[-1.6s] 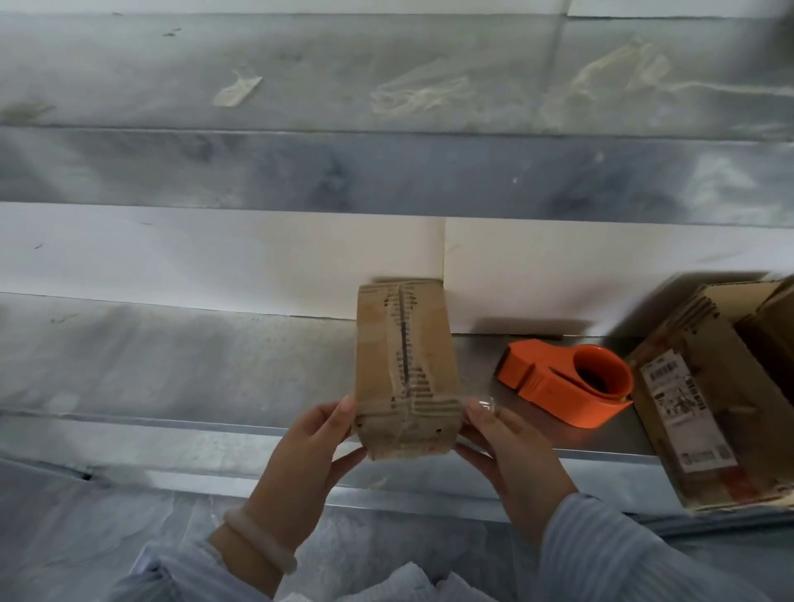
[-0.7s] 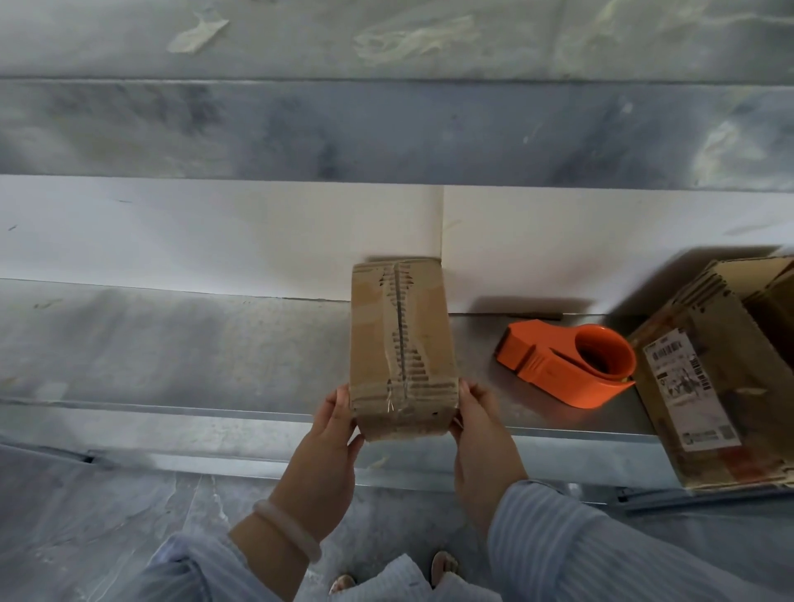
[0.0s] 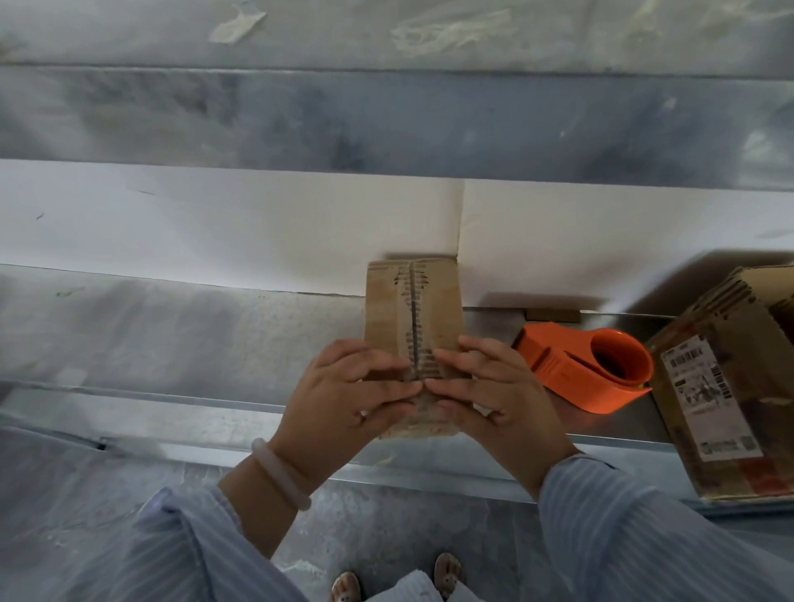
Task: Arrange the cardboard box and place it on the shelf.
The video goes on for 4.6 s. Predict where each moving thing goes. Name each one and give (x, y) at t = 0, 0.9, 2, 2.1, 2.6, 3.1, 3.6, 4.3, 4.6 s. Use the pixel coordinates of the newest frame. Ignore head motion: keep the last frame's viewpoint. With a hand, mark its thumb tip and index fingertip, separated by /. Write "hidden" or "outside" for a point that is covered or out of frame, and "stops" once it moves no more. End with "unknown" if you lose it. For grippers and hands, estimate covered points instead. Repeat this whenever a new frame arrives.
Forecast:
taped cardboard box with zipper print: (414, 341) (414, 347) (415, 348) (416, 350) (396, 391) (400, 375) (400, 365) stops
left hand: (412, 395)/(415, 381) (376, 392)/(381, 357) (388, 388)/(357, 349) (382, 384)/(357, 345) (319, 361)/(279, 325) (318, 346)/(331, 328) (351, 335)/(342, 294) (340, 315)/(347, 292) (341, 311)/(330, 297)
right hand: (437, 391)/(428, 375) (463, 394)/(445, 366) (451, 374)/(445, 346) (465, 370)/(449, 352) (501, 336)/(456, 362) (466, 346)/(489, 317) (452, 333)/(467, 288) (470, 323)/(464, 303) (474, 317)/(452, 317)

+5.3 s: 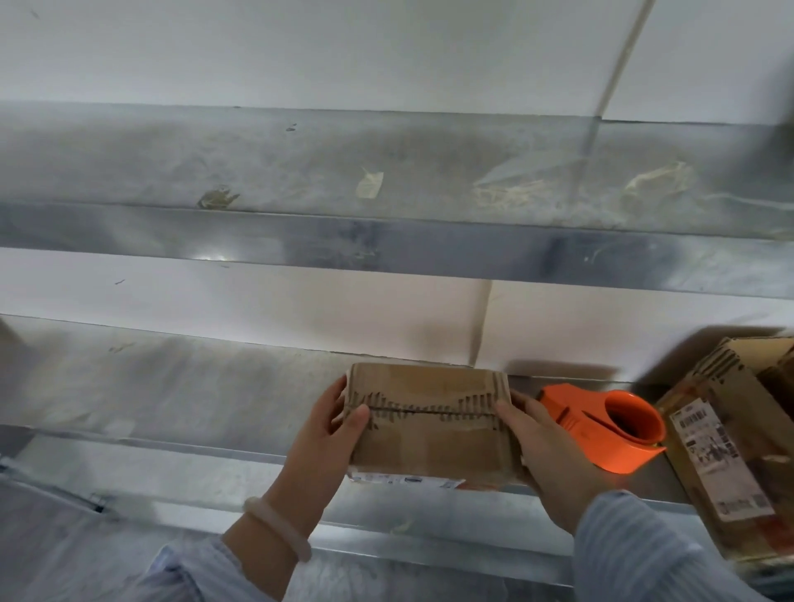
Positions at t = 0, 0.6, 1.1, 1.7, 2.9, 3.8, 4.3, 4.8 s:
taped cardboard box with zipper print: (428, 425) (304, 411) outside outside outside outside outside hidden
left hand: (363, 407)/(356, 372) (262, 420)/(223, 374) (17, 539)/outside outside outside outside outside outside/(310, 559)
right hand: (495, 403)/(492, 392) (371, 372)/(371, 339) (154, 392)/(163, 353) outside outside outside outside outside

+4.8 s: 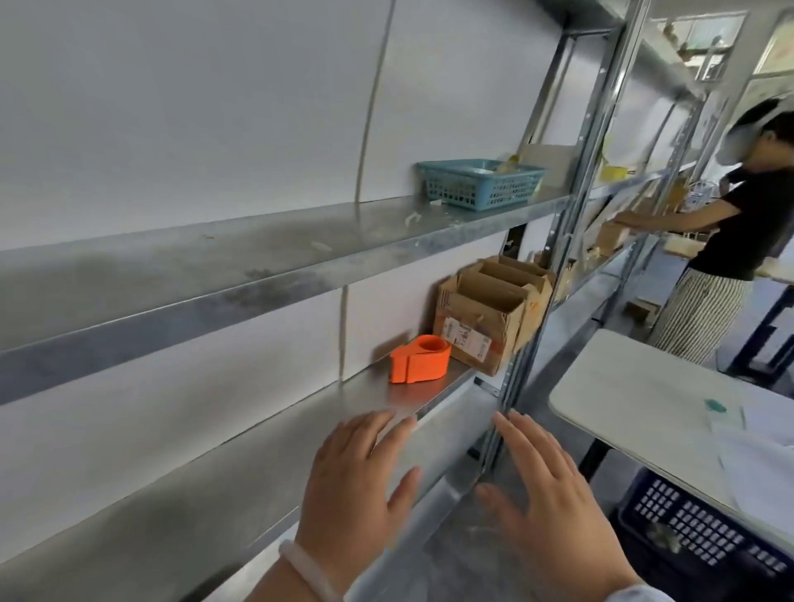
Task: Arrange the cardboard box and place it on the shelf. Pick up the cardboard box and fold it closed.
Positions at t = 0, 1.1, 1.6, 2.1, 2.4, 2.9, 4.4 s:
cardboard box with white label and red tape: (478, 323) (478, 323) (481, 321) (489, 323) (502, 310) (474, 296) (359, 374)
left hand: (413, 468)/(408, 423) (466, 304)/(455, 288) (463, 288)/(449, 282) (469, 292)/(467, 285) (472, 281)/(475, 278) (436, 292)/(444, 280) (344, 393)/(281, 352)
right hand: (477, 483)/(496, 411) (507, 320)/(529, 302) (519, 300)/(524, 310) (518, 325)/(517, 324) (536, 308)/(530, 302) (520, 276)/(518, 274) (388, 370)/(372, 312)

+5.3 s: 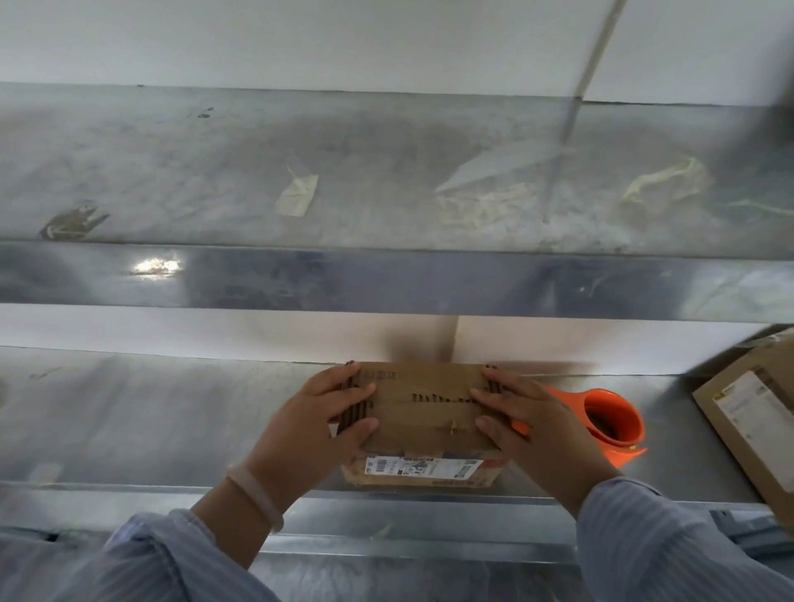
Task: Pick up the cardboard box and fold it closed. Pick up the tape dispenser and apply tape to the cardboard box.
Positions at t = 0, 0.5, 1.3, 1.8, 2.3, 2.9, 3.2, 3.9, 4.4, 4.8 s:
cardboard box with white label and red tape: (422, 422) (443, 430) (445, 428) (449, 431) (438, 443) stops
orange tape dispenser: (598, 425) (598, 425) (572, 423) (630, 409) (586, 436) (561, 441) (564, 454) (561, 479) (553, 495) (567, 507)
left hand: (373, 421)/(374, 383) (428, 420)/(430, 379) (432, 420)/(426, 385) (441, 425)/(434, 378) (583, 423)/(537, 359) (506, 380)/(518, 380) (490, 390)/(520, 395) (482, 410)/(510, 394) (478, 400)/(509, 388) (505, 399)/(513, 398)
right hand: (480, 419)/(470, 389) (497, 422)/(481, 382) (580, 454)/(575, 380) (625, 444)/(615, 405) (611, 429)/(562, 396) (628, 430)/(525, 408) (648, 488)/(531, 434) (608, 554)/(551, 412) (596, 569)/(566, 419) (600, 574)/(578, 425)

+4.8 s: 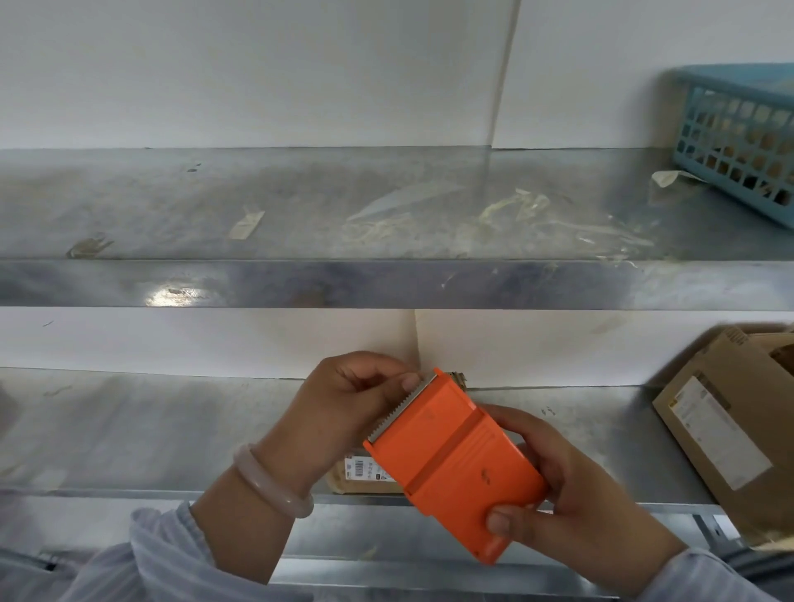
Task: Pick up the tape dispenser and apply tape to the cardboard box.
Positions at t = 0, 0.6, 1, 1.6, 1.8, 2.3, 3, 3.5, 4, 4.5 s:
cardboard box with white label and red tape: (367, 467) (367, 467) (367, 467) (367, 467) (367, 467) (367, 467) (367, 467) (367, 467) (367, 467) (361, 424)
orange tape dispenser: (458, 463) (481, 472) (489, 471) (481, 390) (442, 370) (408, 384) (408, 396) (416, 401) (402, 397) (401, 396)
left hand: (415, 380)/(428, 383) (418, 374)/(428, 379) (402, 386)/(421, 391) (292, 354)/(303, 353) (267, 358)/(279, 353) (263, 359)/(273, 357) (282, 409)/(290, 409) (322, 419)/(327, 426) (329, 425)/(323, 419) (342, 391)/(331, 370)
right hand: (483, 517)/(481, 404) (502, 524)/(502, 428) (504, 502)/(486, 405) (496, 413)/(471, 348) (458, 381)/(427, 325) (416, 386)/(400, 358) (406, 388)/(394, 373) (421, 387)/(399, 372) (400, 395)/(383, 373) (391, 392)/(377, 367)

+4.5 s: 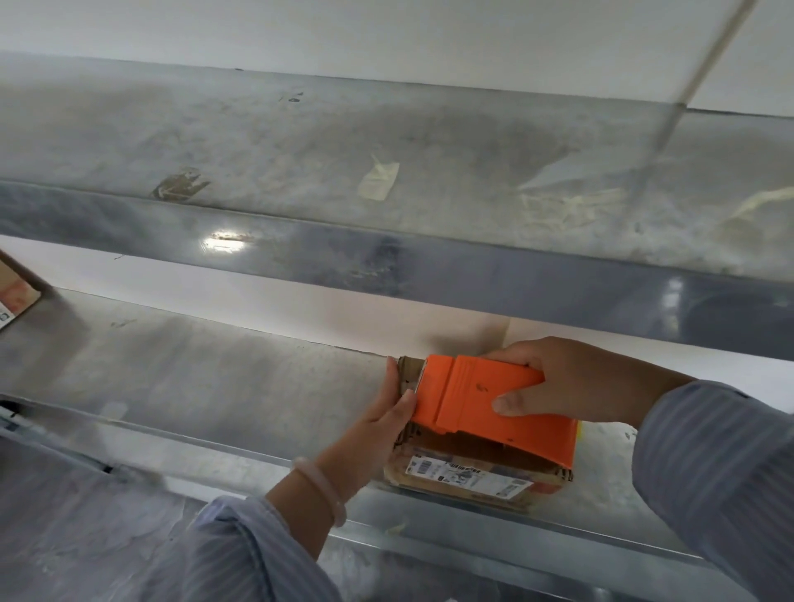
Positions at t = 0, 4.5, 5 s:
cardboard box with white label and red tape: (471, 449) (492, 438) (492, 439)
left hand: (420, 384)/(402, 353) (491, 457)/(457, 375) (484, 443)/(457, 375)

